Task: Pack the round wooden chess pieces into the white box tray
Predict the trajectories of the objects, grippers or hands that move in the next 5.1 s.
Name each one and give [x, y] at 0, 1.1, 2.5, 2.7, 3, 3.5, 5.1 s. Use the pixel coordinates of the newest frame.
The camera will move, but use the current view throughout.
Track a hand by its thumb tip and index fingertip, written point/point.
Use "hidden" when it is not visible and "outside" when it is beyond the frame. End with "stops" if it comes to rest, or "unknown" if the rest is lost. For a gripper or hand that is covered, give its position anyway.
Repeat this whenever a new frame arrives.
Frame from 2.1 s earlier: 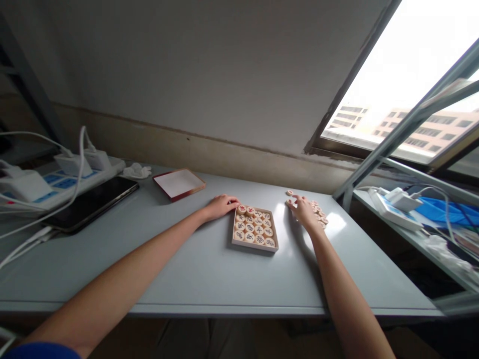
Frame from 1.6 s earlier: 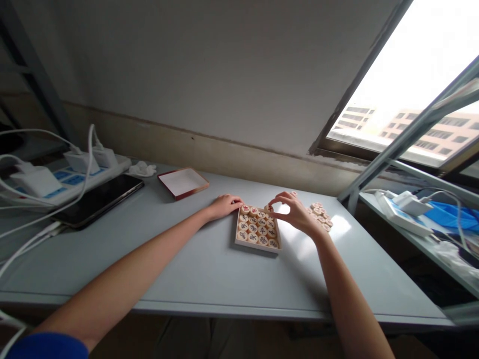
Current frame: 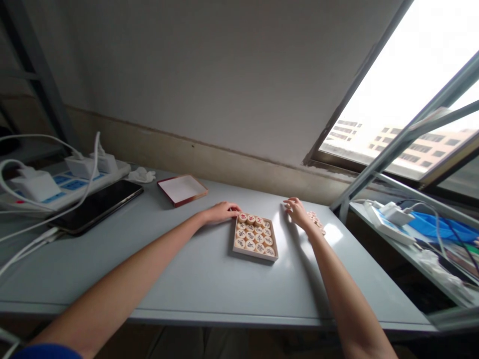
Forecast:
round wooden chess piece: [287, 202] [266, 220] stops
round wooden chess piece: hidden hidden [302, 220] [284, 212] [246, 219] [242, 221] [242, 223]
right hand: [287, 208]/[282, 203] [267, 224]/[263, 219] [300, 218]/[300, 221] [282, 214]/[282, 215] [249, 228]/[246, 220] [243, 227]/[242, 222] [303, 222]/[304, 221]

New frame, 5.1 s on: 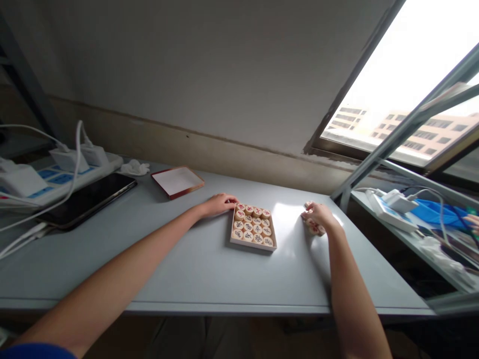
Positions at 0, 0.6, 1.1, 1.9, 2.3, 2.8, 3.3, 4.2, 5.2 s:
round wooden chess piece: [305, 214] [275, 206] [250, 211] [249, 213] stops
round wooden chess piece: hidden hidden [305, 212] [305, 212] [305, 212] [291, 210] [278, 208] [263, 216] [263, 208]
right hand: [303, 212]/[304, 211] [273, 208]/[271, 206] [254, 218]/[249, 212] [251, 219]/[249, 214] [254, 219]/[249, 213] [289, 203]/[290, 197] [278, 208]/[276, 207] [262, 221]/[263, 215] [260, 254]/[265, 257]

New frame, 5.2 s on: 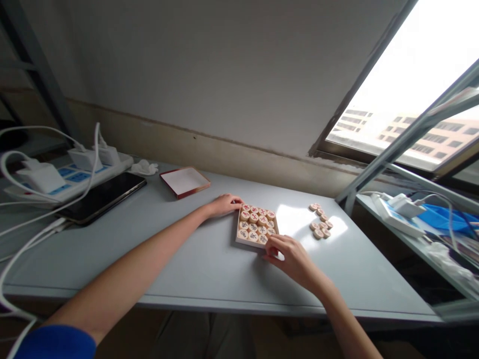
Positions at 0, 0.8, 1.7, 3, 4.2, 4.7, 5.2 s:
white box tray: [257, 228] [259, 210] stops
round wooden chess piece: hidden [308, 209] [273, 202] hidden [271, 205] stops
round wooden chess piece: hidden hidden hidden hidden [316, 214] [275, 202] [260, 206]
left hand: [243, 206]/[245, 207] [246, 212]/[239, 189] [244, 220]/[241, 191] [245, 206]/[239, 213] stops
right hand: [265, 254]/[270, 257] [309, 205]/[310, 203] [273, 206]/[272, 200] [254, 210]/[256, 208] [316, 211]/[318, 213] [275, 206]/[273, 203] [261, 212]/[258, 201]

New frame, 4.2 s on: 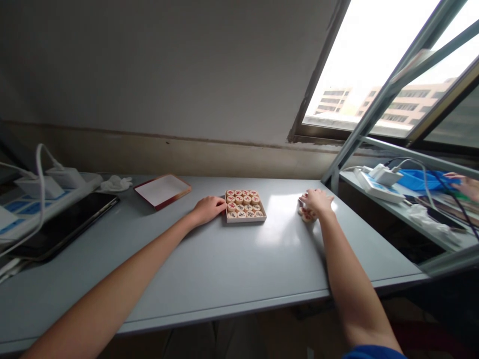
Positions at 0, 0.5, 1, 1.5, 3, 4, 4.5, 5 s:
round wooden chess piece: [303, 199] [258, 196] [245, 201] [243, 202] [240, 206] stops
round wooden chess piece: hidden hidden hidden hidden hidden [305, 203] [286, 197] [256, 203]
right hand: [302, 196]/[305, 198] [258, 199]/[258, 196] [245, 208]/[242, 197] [248, 205]/[242, 198] [253, 208]/[247, 200] [302, 201]/[309, 199] [285, 196]/[287, 197] [258, 208]/[256, 203]

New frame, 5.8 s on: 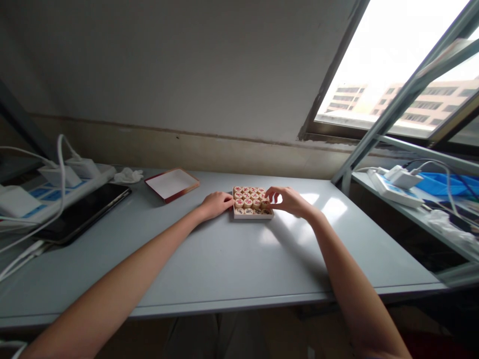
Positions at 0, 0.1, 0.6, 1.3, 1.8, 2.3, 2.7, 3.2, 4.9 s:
round wooden chess piece: hidden hidden [298, 210] [266, 196] [244, 206] [239, 207] stops
right hand: [265, 205]/[266, 200] [266, 205]/[266, 199] [301, 215]/[295, 210] [265, 201]/[264, 196] [249, 209]/[248, 206] [243, 212]/[239, 207] [242, 211]/[241, 210] [279, 197]/[280, 190] [321, 225]/[318, 216]

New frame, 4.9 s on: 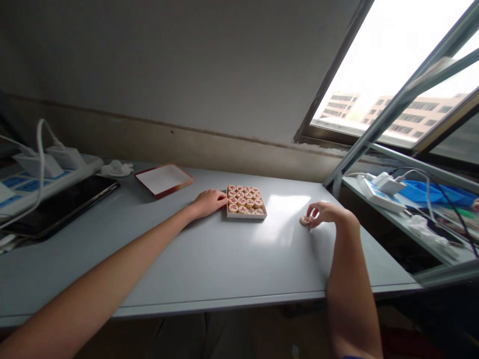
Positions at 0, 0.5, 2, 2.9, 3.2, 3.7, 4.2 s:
round wooden chess piece: [305, 220] [296, 214] [251, 209] stops
round wooden chess piece: [311, 221] [311, 221] [262, 202] [262, 209] stops
left hand: [228, 198]/[224, 207] [228, 198]/[224, 208] [228, 198]/[224, 207] [229, 198]/[224, 207] [229, 198]/[225, 208] [219, 189]/[220, 195] [190, 169]/[191, 172]
right hand: [311, 226]/[309, 217] [297, 216]/[292, 209] [263, 202]/[261, 200] [262, 212]/[260, 208] [262, 215]/[259, 207] [269, 205]/[271, 205] [278, 192]/[276, 193]

